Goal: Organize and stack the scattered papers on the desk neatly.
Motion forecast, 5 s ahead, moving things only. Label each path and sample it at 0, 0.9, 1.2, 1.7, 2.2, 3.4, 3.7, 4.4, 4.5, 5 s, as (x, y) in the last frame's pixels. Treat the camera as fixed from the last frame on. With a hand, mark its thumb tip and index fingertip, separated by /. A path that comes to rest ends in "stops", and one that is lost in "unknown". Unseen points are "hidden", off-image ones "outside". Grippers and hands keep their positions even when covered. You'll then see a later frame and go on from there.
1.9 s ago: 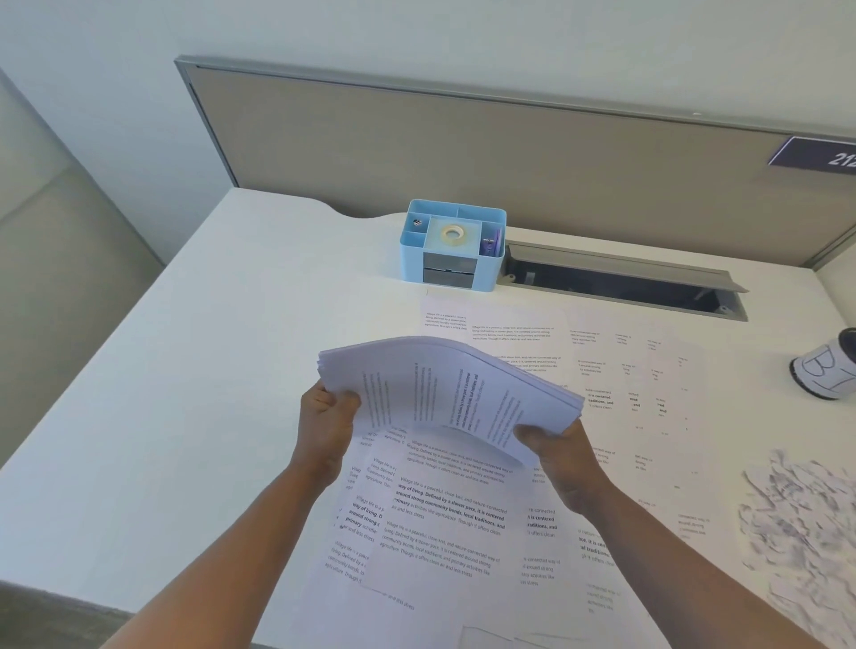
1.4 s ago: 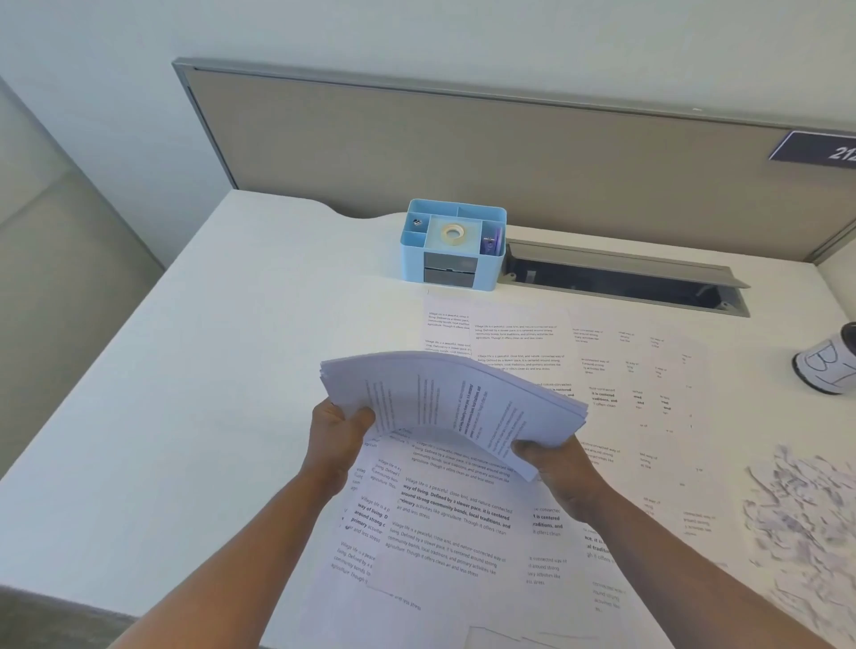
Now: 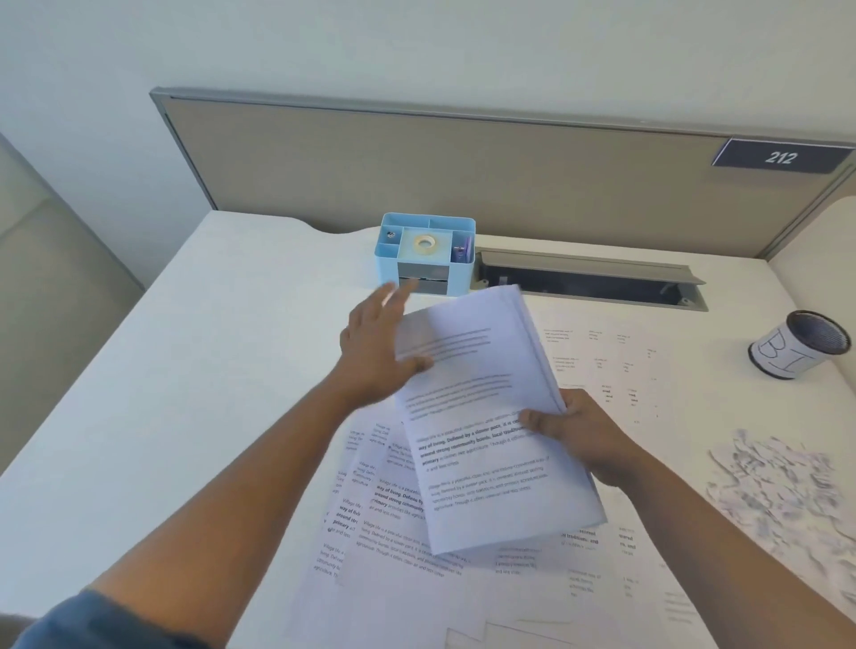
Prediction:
thick stack of printed papers: (492, 418) (541, 486) (527, 474) (505, 462) (494, 466) (491, 469) (513, 472) (510, 485) (510, 479) (495, 400)
small bunch of printed sheets: (399, 515) (399, 515) (399, 515) (403, 466) (394, 488) (362, 458) (404, 443) (499, 494) (510, 486) hidden
left hand: (428, 358)/(411, 291) (432, 484)/(421, 473) (407, 501)/(367, 485) (377, 488)/(365, 492) (378, 500)/(349, 476) (315, 430)/(331, 413) (348, 416)/(357, 398) (438, 460)/(430, 443) (444, 455)/(438, 439) (431, 407)/(436, 385)
right hand: (517, 414)/(510, 409) (573, 491)/(562, 479) (558, 485)/(548, 472) (532, 470)/(525, 456) (522, 474)/(514, 462) (518, 477)/(511, 466) (520, 482)/(512, 465) (566, 465)/(533, 447) (557, 475)/(534, 449) (531, 430)/(530, 410)

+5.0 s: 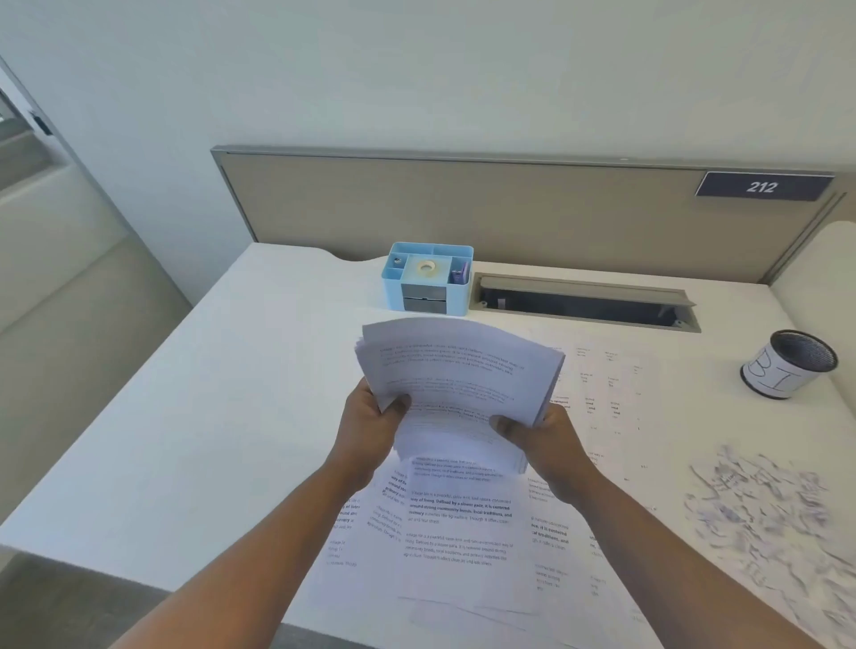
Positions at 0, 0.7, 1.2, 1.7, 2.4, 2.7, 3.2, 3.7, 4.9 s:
thick stack of printed papers: (459, 391) (464, 396) (411, 374) (313, 344) (238, 379) (229, 387) (231, 386) (228, 383) (232, 392)
left hand: (405, 396)/(408, 375) (412, 395)/(424, 381) (373, 386)/(380, 374) (290, 381)/(287, 361) (167, 428)/(166, 409) (150, 426)/(154, 400) (153, 429)/(164, 410) (159, 424)/(167, 408) (166, 430)/(175, 411)
right hand: (490, 418)/(489, 401) (477, 427)/(485, 395) (458, 401)/(456, 392) (359, 397)/(359, 377) (294, 386)/(287, 371) (294, 395)/(281, 382) (285, 401)/(275, 387) (280, 394)/(281, 384) (287, 411)/(278, 389)

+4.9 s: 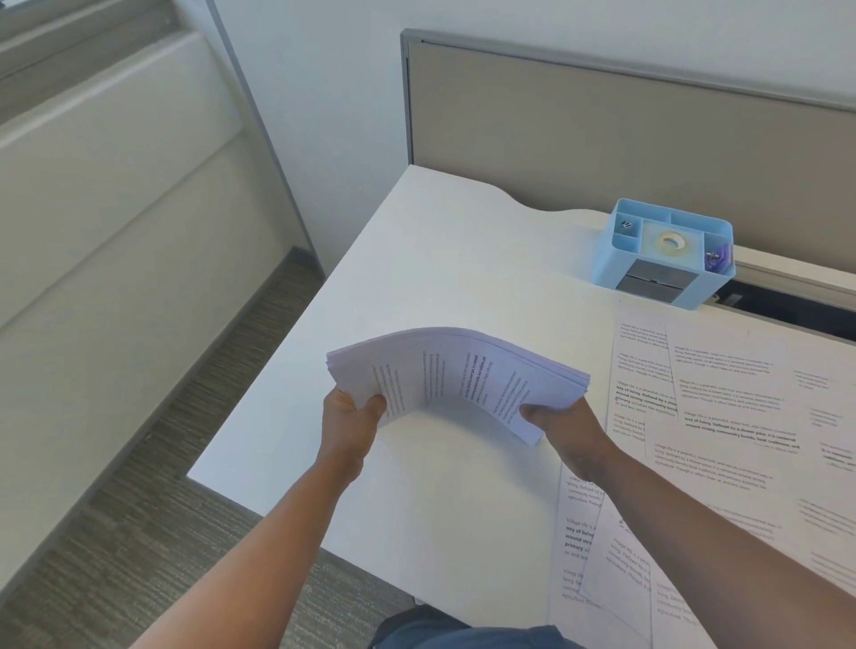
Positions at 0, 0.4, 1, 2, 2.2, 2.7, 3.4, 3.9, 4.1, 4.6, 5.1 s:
thick stack of printed papers: (455, 372) (463, 371) (717, 458) outside outside (848, 444) (825, 442) stops
pair of printed sheets: (702, 404) (702, 404) (702, 404) (702, 404) (702, 404) (702, 404) (707, 396) (703, 387) (692, 391) (705, 392) (794, 345)
left hand: (379, 402)/(384, 380) (391, 390)/(391, 376) (621, 392)/(593, 369) (821, 484)/(828, 474) (817, 480)/(818, 474) (709, 401)/(671, 385) (697, 388)/(678, 393) (665, 380)/(666, 385) (653, 388)/(654, 384) (669, 376)/(667, 370) (757, 299)/(777, 294)
right hand: (520, 409)/(517, 382) (525, 412)/(522, 390) (793, 525)/(779, 494) outside outside outside outside/(846, 448) stops

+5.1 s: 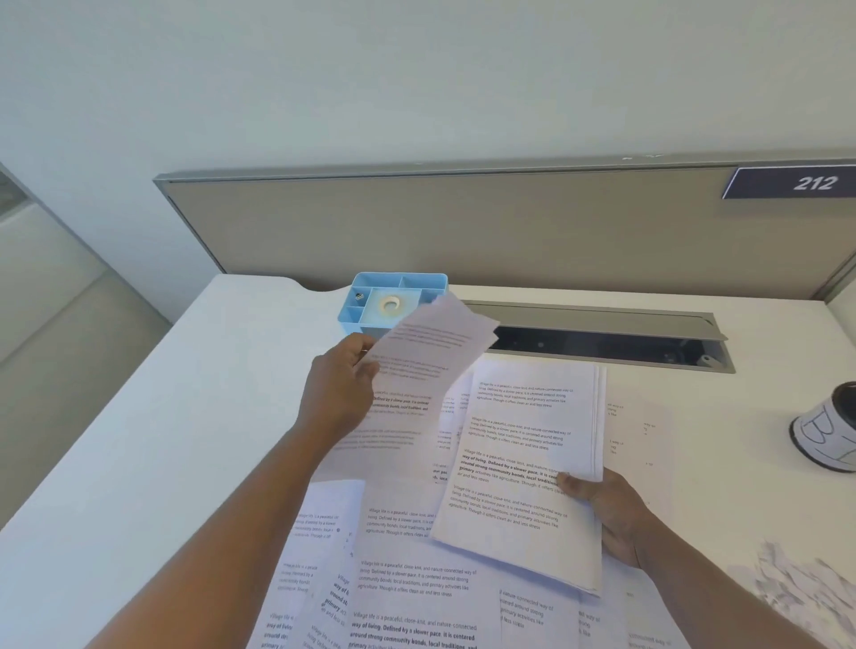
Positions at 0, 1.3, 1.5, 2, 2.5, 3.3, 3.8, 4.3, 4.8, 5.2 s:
thick stack of printed papers: (527, 468) (493, 559) (496, 573) (504, 576) (528, 550) (527, 587) (510, 592) (515, 596) (498, 540) (534, 493)
pair of printed sheets: (401, 395) (476, 567) (485, 589) hidden hidden hidden hidden hidden hidden hidden
loose printed sheets: (421, 599) (421, 599) (421, 599) (421, 599) (421, 599) (421, 599) (407, 576) (404, 538) (411, 503) (445, 472)
left hand: (371, 359)/(379, 351) (419, 512)/(433, 477) (432, 528)/(433, 486) (443, 539)/(447, 512) (450, 528)/(460, 504) (410, 564)/(380, 534) (400, 602)/(358, 571) (363, 545)/(358, 556) (383, 491)/(384, 498) (422, 448)/(424, 455)
right hand: (554, 483)/(549, 469) (559, 543)/(529, 533) (545, 581)/(529, 554) (552, 611)/(547, 567) (555, 595)/(555, 550) (558, 606)/(554, 573) (543, 611)/(540, 577) (545, 613)/(540, 578) (525, 557)/(522, 528) (560, 506)/(559, 483)

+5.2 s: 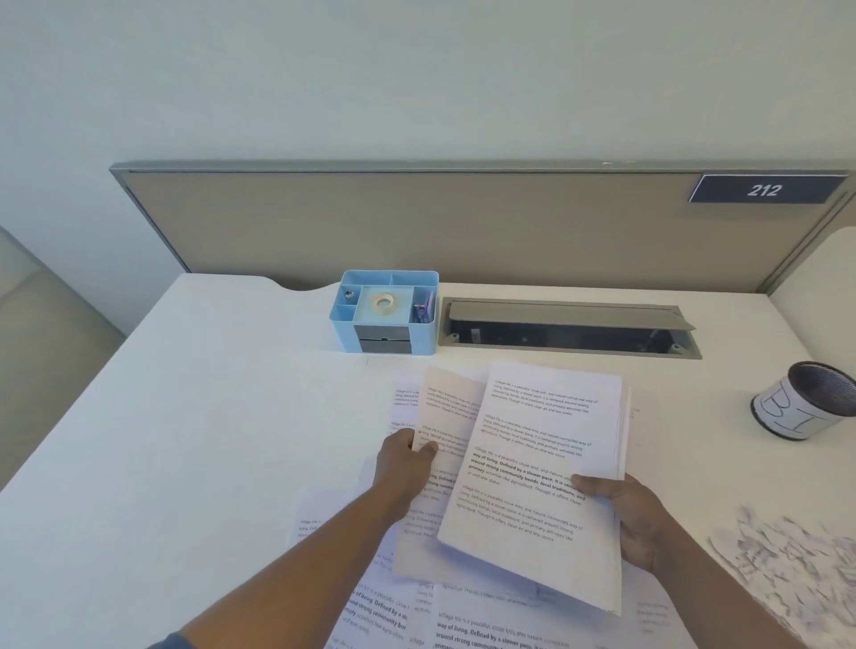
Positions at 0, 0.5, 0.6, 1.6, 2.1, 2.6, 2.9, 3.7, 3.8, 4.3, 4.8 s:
thick stack of printed papers: (540, 479) (565, 480) (567, 479) (522, 474) (524, 472) (556, 518) (531, 552) (524, 528) (526, 538) (525, 534) (525, 516)
loose printed sheets: (439, 468) (506, 433) (513, 428) (438, 429) (448, 547) hidden hidden hidden hidden hidden hidden
left hand: (429, 443)/(432, 450) (458, 453)/(458, 438) (466, 449)/(471, 445) (405, 437)/(395, 431) (374, 379)/(378, 380) (386, 412)/(389, 411) (416, 495)/(413, 485) (436, 501)/(441, 478) (421, 502)/(440, 479) (426, 500)/(446, 484) (456, 523)/(468, 497)
right hand: (568, 489)/(562, 468) (594, 494)/(586, 476) (595, 495)/(587, 476) (548, 485)/(543, 463) (544, 484)/(542, 460) (538, 512)/(529, 482) (571, 510)/(544, 498) (564, 540)/(558, 510) (565, 551)/(559, 516) (554, 559)/(551, 535) (553, 557)/(553, 525)

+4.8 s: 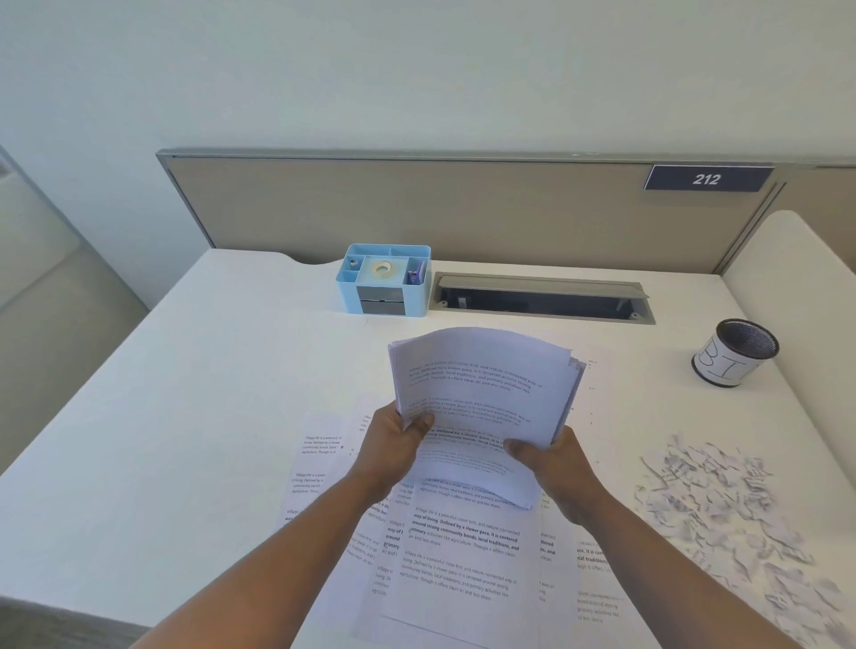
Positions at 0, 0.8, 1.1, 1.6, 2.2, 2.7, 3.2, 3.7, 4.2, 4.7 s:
thick stack of printed papers: (481, 412) (402, 373) (346, 382) (167, 398) (153, 417) (153, 416) (154, 413) (176, 413) (169, 408) (164, 409)
left hand: (428, 417)/(438, 399) (373, 408)/(374, 391) (280, 413)/(271, 397) (96, 451)/(89, 429) (8, 430)/(55, 442) outside/(57, 420) outside/(84, 409) (114, 435)/(105, 429) (96, 434)/(92, 419) (74, 450)/(84, 420)
right hand: (501, 442)/(503, 420) (439, 446)/(445, 416) (391, 422)/(390, 402) (226, 401)/(219, 382) (243, 418)/(219, 396) (229, 422)/(220, 395) (219, 425)/(211, 400) (245, 428)/(223, 406) (241, 419)/(212, 397) (241, 422)/(213, 407)

